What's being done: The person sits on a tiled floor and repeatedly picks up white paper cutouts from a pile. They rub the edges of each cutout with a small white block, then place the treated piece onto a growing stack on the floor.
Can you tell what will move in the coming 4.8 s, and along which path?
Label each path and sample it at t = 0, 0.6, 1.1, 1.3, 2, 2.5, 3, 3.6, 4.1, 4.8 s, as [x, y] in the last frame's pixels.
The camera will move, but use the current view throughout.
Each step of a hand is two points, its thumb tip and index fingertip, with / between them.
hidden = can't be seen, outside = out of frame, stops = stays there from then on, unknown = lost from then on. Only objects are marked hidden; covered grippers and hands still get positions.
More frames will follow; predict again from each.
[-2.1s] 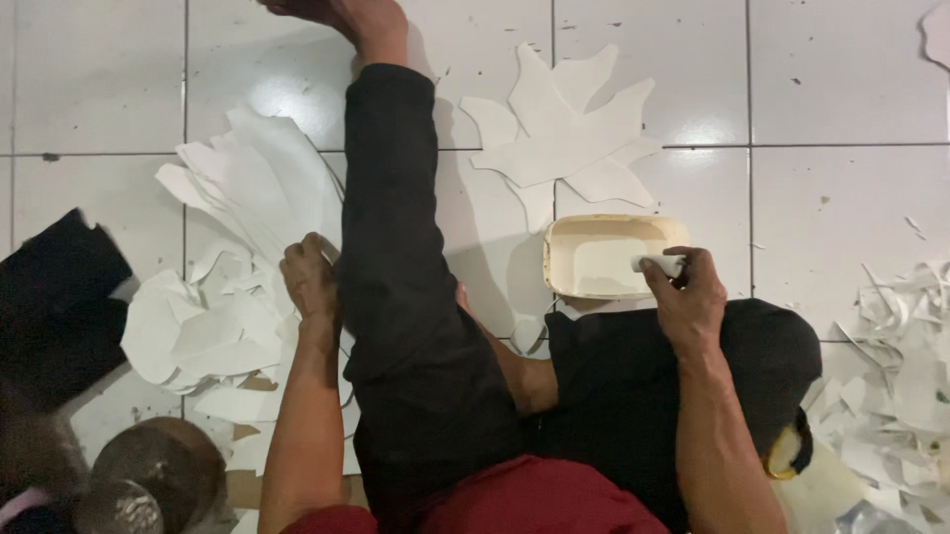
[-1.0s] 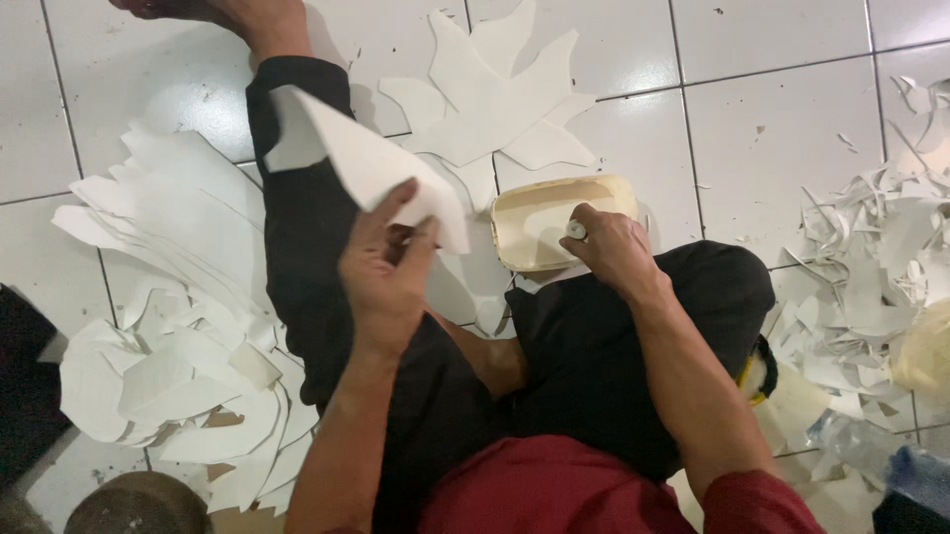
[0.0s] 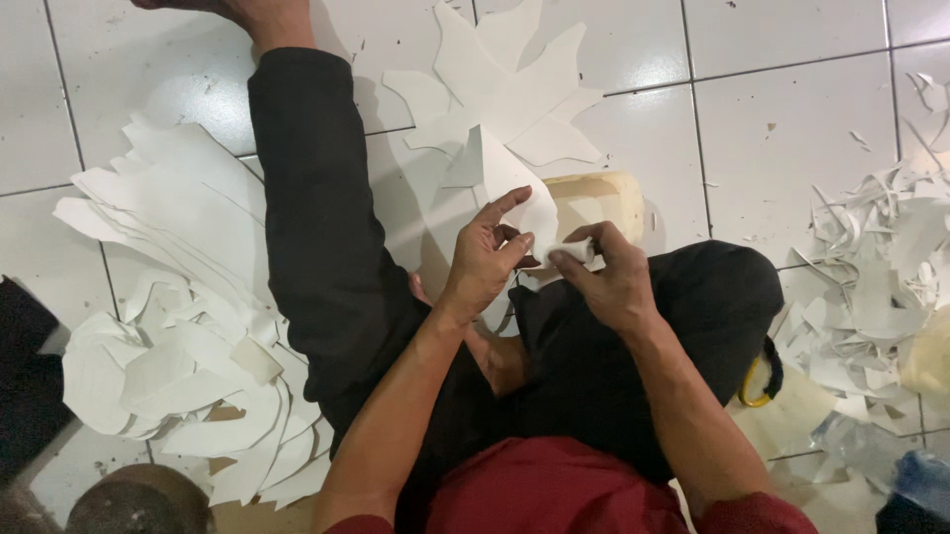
small white rolled block: [573, 252] [579, 227] [598, 230] [576, 235] [580, 235] [568, 257] [579, 229] [586, 227] [591, 234] [596, 225]
long white paper cutout: [508, 178] [503, 175] [508, 178] [514, 178] [516, 178] [513, 184] [467, 231] [459, 229] [469, 218] [499, 263]
left hand: [529, 237]/[525, 192] [526, 235]/[520, 191] [528, 236]/[526, 189] [532, 242]/[534, 195] [529, 251]/[532, 204] [526, 244]/[522, 196] [462, 258]/[460, 236] [455, 238]/[460, 214] [473, 217]/[481, 181] [519, 232]/[529, 183]
right hand: [558, 257]/[573, 240] [563, 237]/[576, 222] [585, 230]/[606, 215] [561, 239]/[579, 223] [562, 238]/[581, 224] [546, 264]/[566, 244] [567, 241]/[577, 226] [573, 240]/[584, 224] [577, 241]/[590, 226] [585, 226]/[603, 213]

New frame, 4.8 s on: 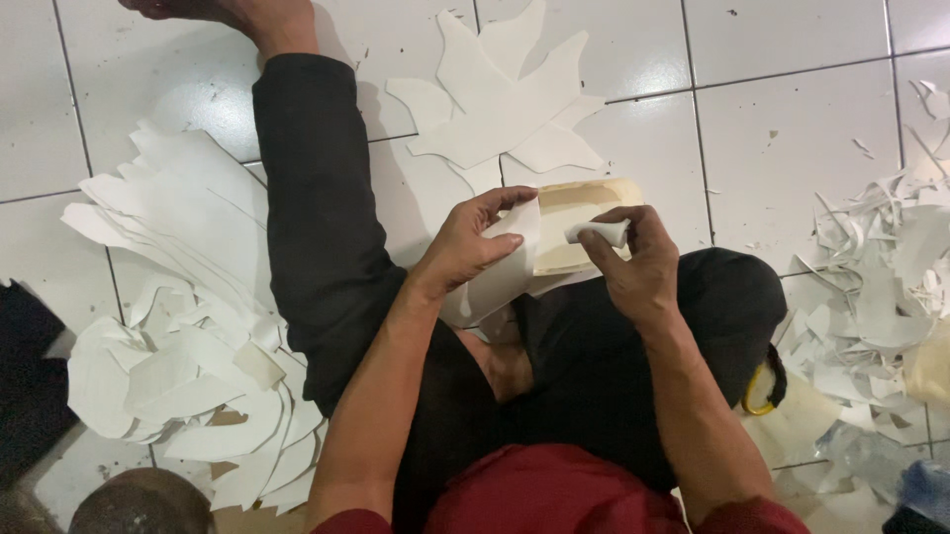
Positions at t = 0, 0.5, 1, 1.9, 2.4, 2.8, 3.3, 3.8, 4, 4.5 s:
small white rolled block: [598, 233] [581, 241] [579, 237] [587, 231] [589, 231] [593, 235] [576, 234] [585, 228] [587, 233] [581, 250]
long white paper cutout: [502, 270] [503, 279] [509, 278] [509, 285] [510, 285] [508, 287] [499, 287] [503, 289] stops
left hand: [522, 240]/[532, 191] [526, 255]/[544, 205] [524, 241]/[524, 221] [530, 254]/[547, 230] [532, 256]/[548, 234] [534, 257]/[548, 232] [528, 252]/[540, 228] [534, 254]/[547, 229] [536, 258]/[552, 232] [535, 244]/[545, 215]
right hand: [587, 234]/[605, 221] [563, 247]/[583, 228] [568, 247]/[579, 233] [568, 235]/[587, 217] [573, 236]/[593, 219] [575, 235]/[597, 221] [569, 250]/[579, 234] [564, 232]/[584, 217] [568, 237]/[590, 222] [566, 254]/[584, 238]

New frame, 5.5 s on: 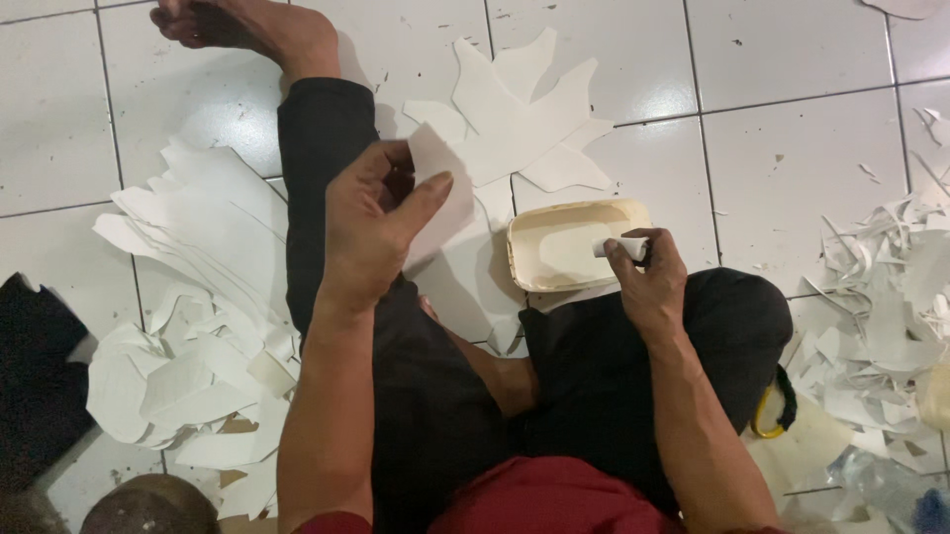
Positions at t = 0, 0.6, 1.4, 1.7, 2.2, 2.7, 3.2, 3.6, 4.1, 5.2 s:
small white rolled block: [626, 248] [630, 244] [629, 244] [631, 242] [626, 237] [619, 240] [609, 249] [605, 250] [603, 252] [590, 247]
long white paper cutout: [441, 200] [515, 118] [633, 70] [558, 118] [521, 131] stops
long white paper cutout: [248, 218] [248, 218] [248, 218] [248, 218] [248, 218] [248, 218] [248, 218] [248, 218] [246, 222] [300, 262]
left hand: [450, 182]/[436, 157] [460, 102]/[450, 95] [639, 54]/outside [520, 63]/[497, 31] [454, 94]/[445, 55] [375, 82]/[361, 58] [300, 307]/[274, 293] [294, 314]/[274, 296] [287, 301]/[253, 295] [306, 333]/[286, 337]
right hand: [612, 244]/[630, 240] [619, 240]/[633, 239] [618, 239]/[632, 240] [620, 237]/[633, 236] [617, 233]/[629, 233] [604, 237]/[620, 235] [594, 248]/[613, 241] [590, 250]/[609, 243] [587, 251]/[606, 243] [575, 256]/[597, 253]

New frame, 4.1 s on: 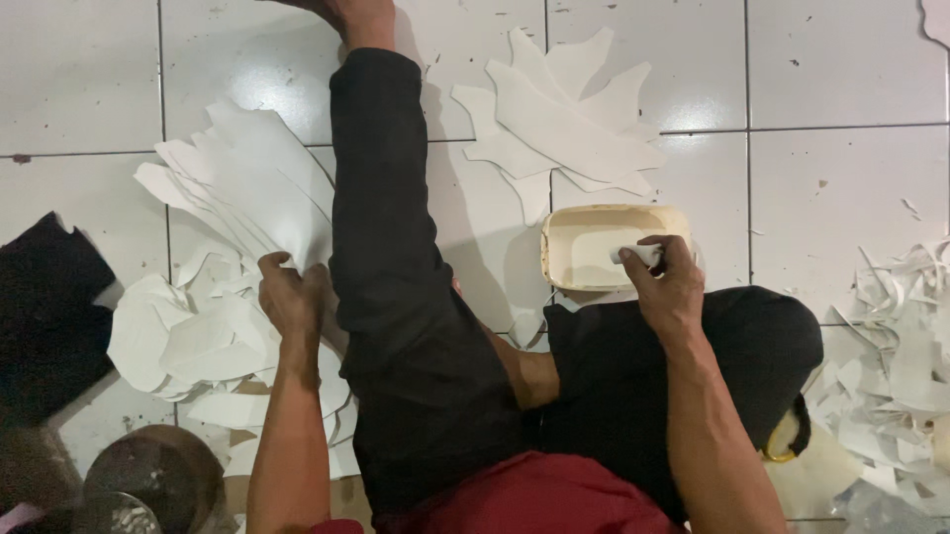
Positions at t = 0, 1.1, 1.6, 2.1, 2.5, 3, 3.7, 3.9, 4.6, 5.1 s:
small white rolled block: [640, 255] [627, 248] [628, 248] [648, 258] [636, 257] [617, 274] [632, 261] [640, 249] [633, 259] [619, 259]
long white paper cutout: [287, 185] [349, 229] [522, 223] [565, 200] stops
left hand: [317, 269]/[284, 259] [344, 300]/[325, 301] [534, 248]/[534, 208] [586, 245]/[590, 206] [583, 253]/[591, 212] [579, 253]/[580, 209] [585, 268]/[589, 228] [570, 257]/[576, 216] [574, 258]/[587, 216] [576, 262]/[588, 222]
right hand: [624, 253]/[643, 247] [611, 256]/[633, 256] [610, 257]/[624, 244] [644, 256]/[659, 248] [622, 256]/[643, 246] [599, 276]/[618, 263] [614, 261]/[634, 251] [626, 245]/[647, 238] [617, 260]/[637, 245] [599, 259]/[620, 244]

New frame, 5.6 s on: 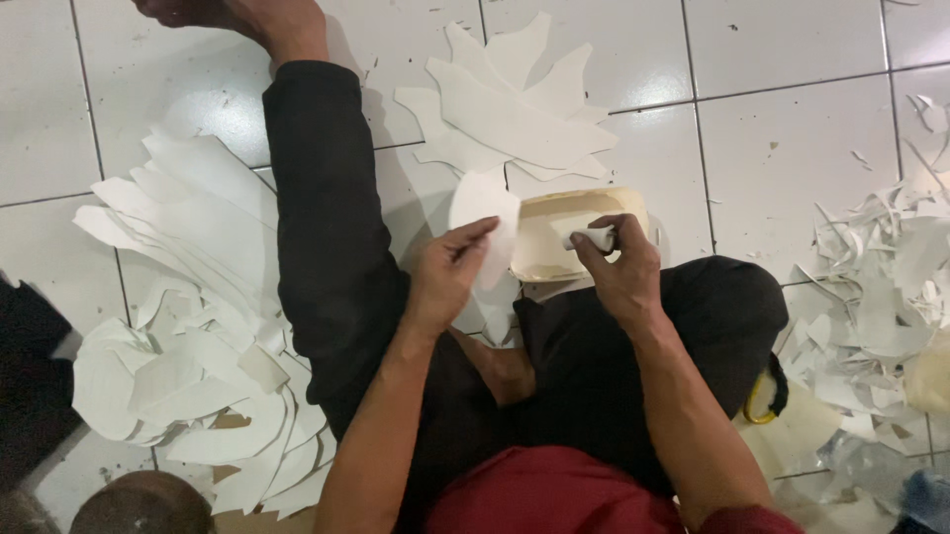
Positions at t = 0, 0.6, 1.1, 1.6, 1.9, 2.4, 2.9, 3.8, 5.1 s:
long white paper cutout: [484, 215] [407, 215] [392, 210] [398, 219] [407, 219] [411, 232] [419, 235] [428, 234] [487, 259]
left hand: [485, 243]/[497, 217] [404, 244]/[377, 187] [381, 232]/[354, 179] [387, 228]/[359, 176] [393, 232]/[377, 189] [409, 252]/[384, 206] [404, 242]/[391, 204] [407, 236]/[404, 211] [488, 246]/[486, 194]
right hand: [577, 238]/[595, 228] [592, 260]/[600, 239] [578, 244]/[593, 228] [581, 236]/[596, 222] [584, 237]/[599, 226] [585, 236]/[602, 224] [586, 228]/[602, 220] [581, 229]/[598, 218] [565, 248]/[575, 236]

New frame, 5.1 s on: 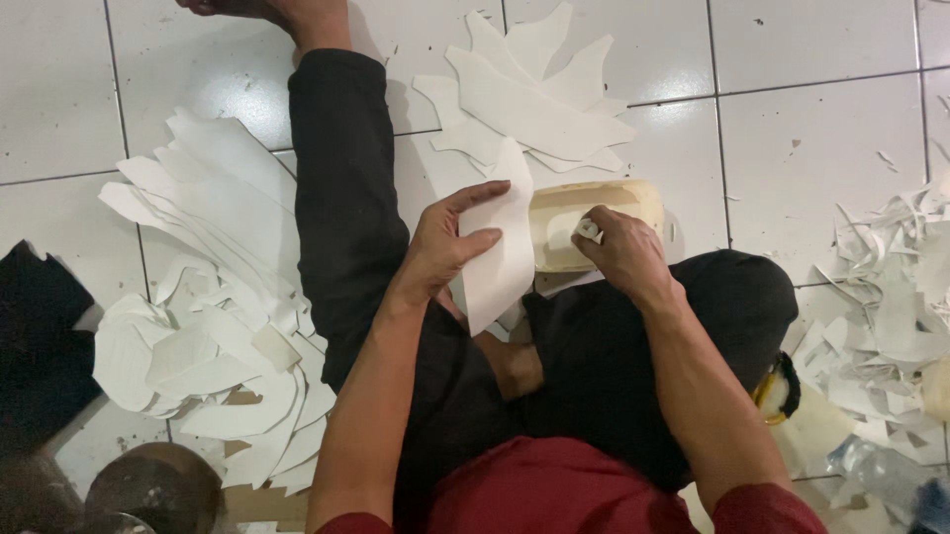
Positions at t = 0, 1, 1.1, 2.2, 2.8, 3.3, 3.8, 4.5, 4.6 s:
small white rolled block: [588, 228] [586, 243] [594, 233] [590, 238] [596, 233] [600, 231] [579, 260] [599, 245] [590, 258]
long white paper cutout: [499, 245] [514, 287] [514, 290] [512, 304] [509, 310] [508, 312] [516, 310] stops
left hand: [500, 231]/[500, 180] [545, 254]/[553, 214] [544, 254]/[548, 217] [545, 260]/[553, 215] [542, 270]/[555, 218] [542, 278]/[555, 213] [547, 267]/[547, 208] [544, 267]/[541, 205] [547, 274]/[548, 208]
right hand: [576, 239]/[587, 227] [569, 249]/[581, 232] [578, 234]/[593, 219] [572, 247]/[586, 226] [579, 235]/[594, 218] [586, 236]/[599, 216] [566, 268]/[579, 248] [584, 254]/[597, 235] [570, 263]/[586, 243]

